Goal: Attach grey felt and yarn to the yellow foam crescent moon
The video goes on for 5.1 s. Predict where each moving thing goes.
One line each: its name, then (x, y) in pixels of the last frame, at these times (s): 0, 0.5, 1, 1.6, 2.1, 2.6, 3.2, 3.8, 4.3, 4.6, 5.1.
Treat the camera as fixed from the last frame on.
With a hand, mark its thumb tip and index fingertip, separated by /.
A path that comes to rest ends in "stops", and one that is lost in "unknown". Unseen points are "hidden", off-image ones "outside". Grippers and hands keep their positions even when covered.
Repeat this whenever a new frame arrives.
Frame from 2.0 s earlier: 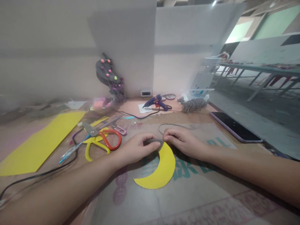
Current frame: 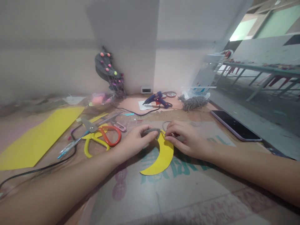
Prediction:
yellow foam crescent moon: (165, 154) (165, 148) (168, 149) (160, 143) (156, 141) (155, 141) (155, 141) (155, 141) (157, 144) stops
blue hot glue gun: (156, 99) (156, 99) (165, 100) (176, 102) (186, 121) (184, 124) (184, 124) (188, 115) (187, 102) (159, 95) (155, 97)
grey yarn strand: (162, 130) (160, 126) (161, 125) (155, 124) (156, 122) (155, 122) (155, 122) (158, 123) (161, 126) stops
left hand: (158, 132)/(157, 136) (157, 130)/(155, 134) (159, 131)/(155, 135) (154, 128)/(151, 128) (153, 124)/(152, 127) (153, 124)/(153, 126) (153, 124)/(152, 127) (153, 125)/(153, 126) (155, 128)/(155, 127) stops
right hand: (168, 138)/(167, 139) (175, 113)/(173, 113) unknown

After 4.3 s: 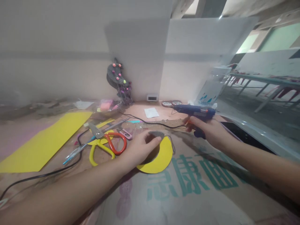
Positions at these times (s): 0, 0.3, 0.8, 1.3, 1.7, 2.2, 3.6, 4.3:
yellow foam crescent moon: (164, 156) (164, 156) (164, 155) (164, 156) (164, 157) (164, 158) (170, 165) (165, 147)
blue hot glue gun: (195, 112) (166, 103) (162, 105) stops
grey yarn strand: (168, 136) (169, 136) (168, 135) (168, 136) (168, 136) (167, 136) (169, 139) (161, 129)
left hand: (162, 138)/(162, 137) (162, 137)/(162, 137) (162, 138)/(162, 137) (161, 138)/(162, 136) (162, 139)/(163, 137) (163, 140)/(163, 138) (168, 145)/(166, 148) (159, 133)/(157, 128)
right hand: (188, 116)/(184, 122) (164, 108)/(166, 108) (167, 111)/(168, 109) (169, 141)/(165, 127) (171, 138)/(167, 131) (171, 137)/(169, 135) (169, 134)/(168, 136) (170, 138)/(171, 141)

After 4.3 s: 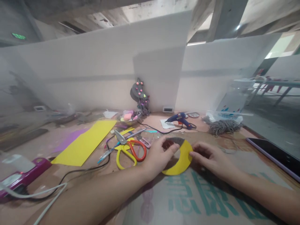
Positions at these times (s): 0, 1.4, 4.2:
yellow foam crescent moon: (184, 159) (192, 133) (185, 134)
blue hot glue gun: (179, 119) (179, 119) (217, 133)
grey yarn strand: (180, 141) (178, 146) (171, 142)
left hand: (178, 144)/(175, 140) (175, 141)/(175, 147) (171, 138)/(167, 146)
right hand: (189, 151)/(190, 154) (195, 140)/(192, 140) (206, 139)/(205, 142)

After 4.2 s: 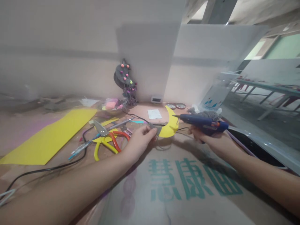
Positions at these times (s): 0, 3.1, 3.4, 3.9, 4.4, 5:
blue hot glue gun: (203, 123) (193, 145) (194, 145) (195, 143) (196, 142) (196, 141)
grey yarn strand: (157, 133) (161, 136) stops
left hand: (159, 128)/(154, 137) (160, 133)/(157, 139) (160, 134)/(158, 140) stops
right hand: (192, 129)/(191, 132) (183, 150)/(182, 145) (183, 150)/(180, 143) unknown

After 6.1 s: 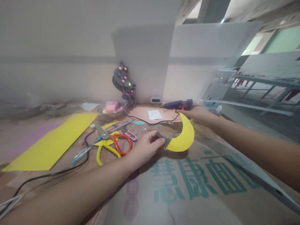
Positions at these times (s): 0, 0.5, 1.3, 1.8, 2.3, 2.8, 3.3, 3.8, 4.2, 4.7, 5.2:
yellow foam crescent moon: (187, 136) (178, 125) (178, 133) (175, 142) (181, 144) (185, 148) (179, 154) (179, 158) (190, 149) (190, 147) (188, 137)
blue hot glue gun: (178, 114) (164, 109) (169, 111) stops
grey yarn strand: (166, 143) (162, 136) (164, 154) (174, 140) (178, 137) (179, 139) (176, 139) (175, 139) (169, 142) (168, 144) (166, 138)
left hand: (165, 140)/(163, 145) (163, 132)/(159, 138) (164, 138)/(162, 130) (174, 151)/(170, 142) (174, 151)/(168, 146) (176, 155)/(171, 150) (161, 132)/(159, 145) (157, 132)/(153, 145) (160, 138)/(164, 146) (161, 142)/(166, 142) (160, 138)/(163, 132)

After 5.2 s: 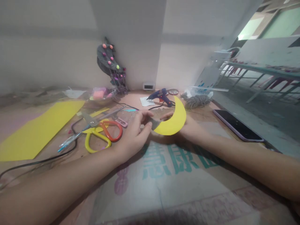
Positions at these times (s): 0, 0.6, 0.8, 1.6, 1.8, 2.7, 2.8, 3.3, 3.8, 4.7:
yellow foam crescent moon: (178, 121) (168, 112) (167, 110) (176, 110) (176, 110) (175, 112) (172, 109) (172, 108) (164, 108) (172, 109)
left hand: (150, 123)/(153, 117) (153, 118)/(151, 112) (150, 118)/(150, 113) (157, 123)/(153, 131) (159, 125)/(154, 131) (159, 126)/(156, 131) (157, 123)/(153, 129) (159, 124)/(158, 128) (152, 117)/(150, 126) (158, 124)/(152, 132)
right hand: (164, 127)/(161, 120) (162, 124)/(166, 130) (169, 119)/(167, 128) (164, 123)/(166, 128) (161, 127)/(169, 131) (164, 120)/(166, 128) (162, 123)/(165, 131) (160, 127)/(165, 135) (160, 127)/(164, 127) (166, 118)/(165, 123)

